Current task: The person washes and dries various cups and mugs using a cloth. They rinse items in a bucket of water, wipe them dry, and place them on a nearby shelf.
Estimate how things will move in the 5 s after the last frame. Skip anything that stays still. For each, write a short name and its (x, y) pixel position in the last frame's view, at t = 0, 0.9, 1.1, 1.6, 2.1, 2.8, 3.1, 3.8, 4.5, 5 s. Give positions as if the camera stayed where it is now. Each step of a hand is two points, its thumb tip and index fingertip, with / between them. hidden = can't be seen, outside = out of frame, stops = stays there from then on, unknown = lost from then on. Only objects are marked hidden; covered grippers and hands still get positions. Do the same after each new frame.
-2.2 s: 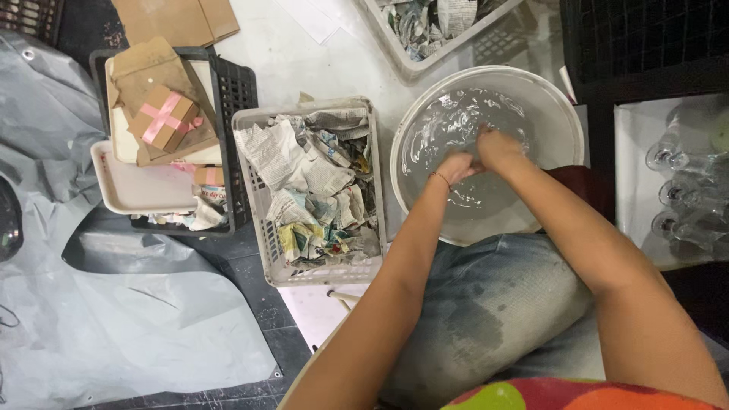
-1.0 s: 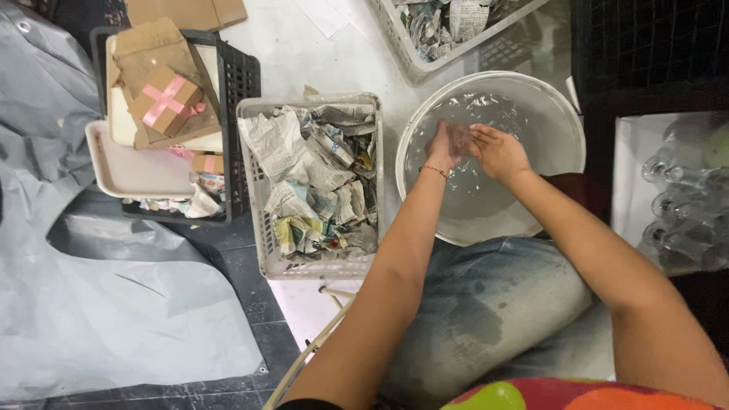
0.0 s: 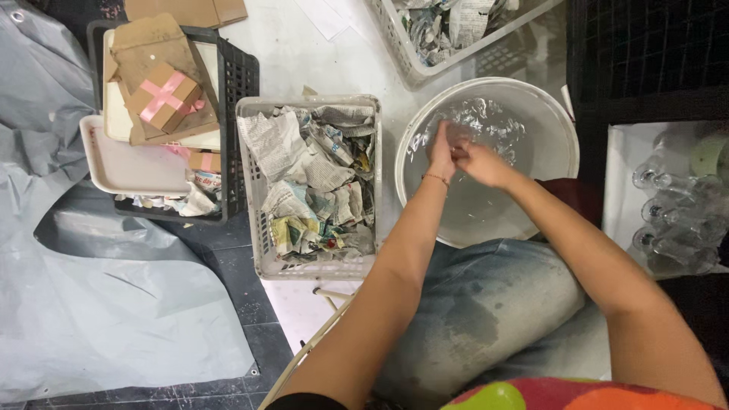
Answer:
clear drinking glass: (458, 142) (474, 141) (474, 157) (471, 143) (466, 125) (495, 106) (507, 119) (522, 166) (609, 219) (576, 159)
maroon cloth: (569, 196) (569, 196) (569, 196) (569, 196) (541, 193) (586, 181) (630, 255) (552, 203) (598, 273) (564, 203)
left hand: (447, 121)/(452, 125) (460, 122)/(473, 139) (484, 139)/(487, 142) (467, 175)/(444, 155) (501, 156)/(465, 113) (496, 91)/(476, 94) (498, 106)/(478, 102) (538, 150)/(541, 125) (500, 126)/(518, 127) (563, 159)/(580, 112)
right hand: (457, 163)/(452, 147) (480, 113)/(480, 125) (482, 128)/(482, 139) (497, 154)/(499, 143) (543, 198)/(562, 164) (654, 144)/(632, 130) (656, 184)/(725, 157) (513, 217)/(555, 145) (655, 262)/(636, 159) (606, 170)/(626, 131)

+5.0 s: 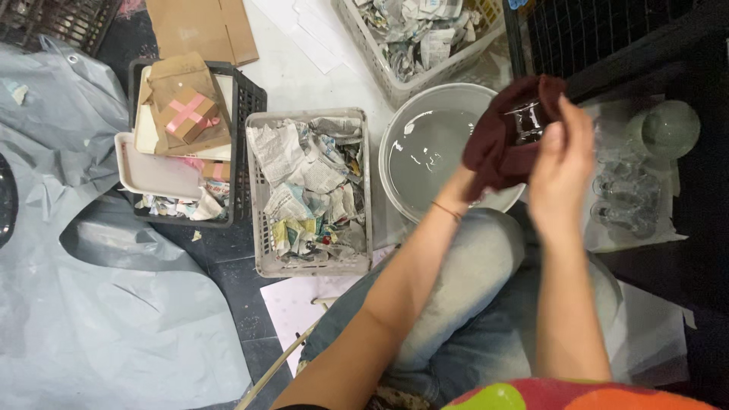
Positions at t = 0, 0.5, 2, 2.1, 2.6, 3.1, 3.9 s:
clear drinking glass: (526, 122) (522, 133) (491, 157) (488, 148) (501, 165) (482, 144) (504, 140)
maroon cloth: (509, 134) (508, 141) (484, 159) (481, 153) (495, 161) (486, 145) (481, 136)
left hand: (517, 123)/(527, 88) (489, 134)/(496, 118) (492, 118)/(510, 126) (467, 125)/(491, 125) (499, 145)/(512, 137) (469, 115)/(505, 114) (481, 120)/(503, 114)
right hand: (546, 120)/(560, 94) (556, 101)/(550, 116) (502, 140)/(511, 128) (486, 147)/(503, 121) (531, 115)/(522, 114) (522, 132)/(519, 118) (471, 157)/(528, 106)

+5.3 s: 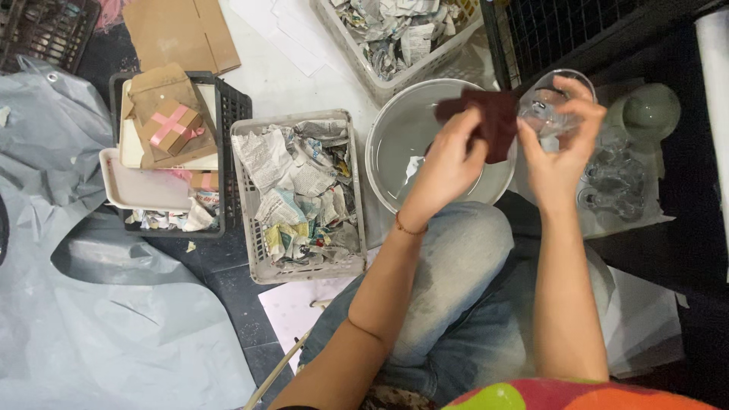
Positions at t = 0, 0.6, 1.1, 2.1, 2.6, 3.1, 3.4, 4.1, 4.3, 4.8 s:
clear drinking glass: (555, 105) (540, 122) (529, 136) (484, 131) (476, 148) (482, 126) (476, 132) (481, 132) stops
maroon cloth: (487, 120) (497, 123) (508, 155) (487, 158) (478, 172) (500, 160) (496, 165) (475, 177) (508, 175) (497, 167)
left hand: (482, 137)/(483, 115) (467, 135)/(455, 101) (494, 137)/(496, 108) (463, 101)/(479, 102) (459, 110)/(474, 119) (502, 116)/(476, 92) (487, 122)/(494, 116) (488, 117)/(500, 112) (483, 133)/(497, 107) (485, 111)/(500, 111)
right hand: (517, 126)/(559, 107) (482, 136)/(520, 80) (492, 152)/(545, 105) (470, 165)/(506, 124) (460, 170)/(480, 131) (479, 162)/(500, 118) (474, 173)/(484, 124) (464, 177)/(479, 138) (484, 167)/(499, 131) (474, 167)/(491, 119)

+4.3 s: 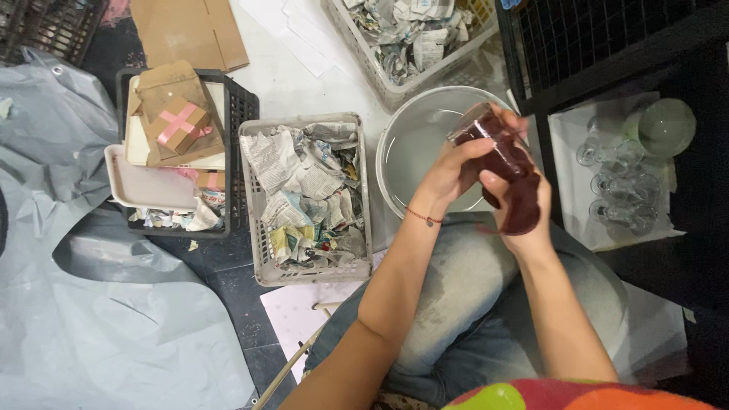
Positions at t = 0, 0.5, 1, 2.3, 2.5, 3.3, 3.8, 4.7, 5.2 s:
clear drinking glass: (487, 139) (486, 134) (456, 122) (528, 123) (534, 122) (501, 128) (485, 126) (595, 340) outside
maroon cloth: (510, 182) (500, 174) (579, 149) (545, 132) (546, 123) (547, 112) (507, 132) (557, 375) outside
left hand: (487, 142)/(501, 115) (488, 118)/(503, 118) (428, 111)/(457, 99) (552, 166)/(501, 89) (544, 162)/(523, 92) (500, 144)/(509, 111) (471, 128)/(488, 114) (597, 326)/(612, 322) outside
right hand: (486, 174)/(501, 137) (477, 174)/(494, 126) (600, 159)/(578, 110) (547, 130)/(552, 109) (538, 135)/(542, 119) (509, 147)/(511, 125) (486, 140)/(521, 105) (550, 368)/(585, 365) outside

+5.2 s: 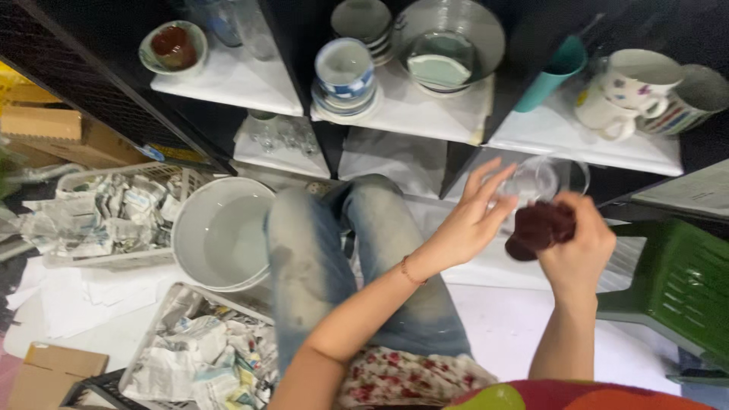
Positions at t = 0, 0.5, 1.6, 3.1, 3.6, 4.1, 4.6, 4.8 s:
clear drinking glass: (544, 184) hidden hidden hidden hidden hidden outside outside
maroon cloth: (540, 229) (599, 175) (572, 159) (549, 163) (546, 132) (551, 148) (710, 178) outside
teal plastic mug: (551, 74) (589, 39) (570, 37) outside outside outside (575, 26) (565, 39)
left hand: (514, 202)/(515, 165) (577, 78)/(577, 56) (576, 75)/(575, 69) (609, 49)/(609, 45) (594, 32)/(591, 39) (608, 31)/(609, 19) (571, 67)/(567, 69) (565, 75)/(564, 77)
right hand: (530, 210)/(554, 208) (600, 157)/(621, 147) (580, 120)/(599, 115) (545, 116)/(574, 94) (543, 108)/(585, 72) (550, 121)/(566, 98) (718, 145)/outside outside

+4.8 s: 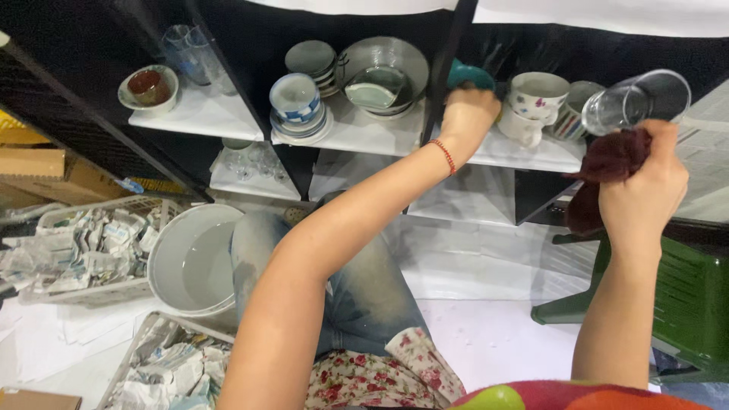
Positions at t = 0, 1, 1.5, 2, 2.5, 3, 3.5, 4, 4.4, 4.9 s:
clear drinking glass: (636, 102) (617, 87) (605, 91) (610, 88) (610, 88) (609, 91) (608, 94) hidden hidden hidden
maroon cloth: (604, 171) (585, 144) (581, 149) (558, 173) (556, 169) (557, 199) (487, 177) (362, 196) (240, 228) (214, 229)
teal plastic mug: (469, 80) (475, 98) (475, 98) (475, 98) (475, 98) (475, 98) (475, 98) (475, 98) hidden hidden
left hand: (480, 108)/(480, 110) (581, 117)/(598, 86) (577, 105)/(591, 84) (606, 121)/(602, 66) (611, 116)/(595, 68) (641, 139)/(637, 94) (483, 163)/(490, 151) (345, 172)/(378, 167) (204, 224)/(226, 186) (203, 242)/(197, 221)
right hand: (611, 149)/(633, 139) (599, 125)/(608, 100) (593, 131)/(608, 99) (564, 154)/(620, 127) (555, 151)/(620, 124) (586, 157)/(631, 137) (483, 194)/(506, 129) (355, 203)/(355, 168) (257, 235)/(254, 205) (216, 225)/(216, 205)

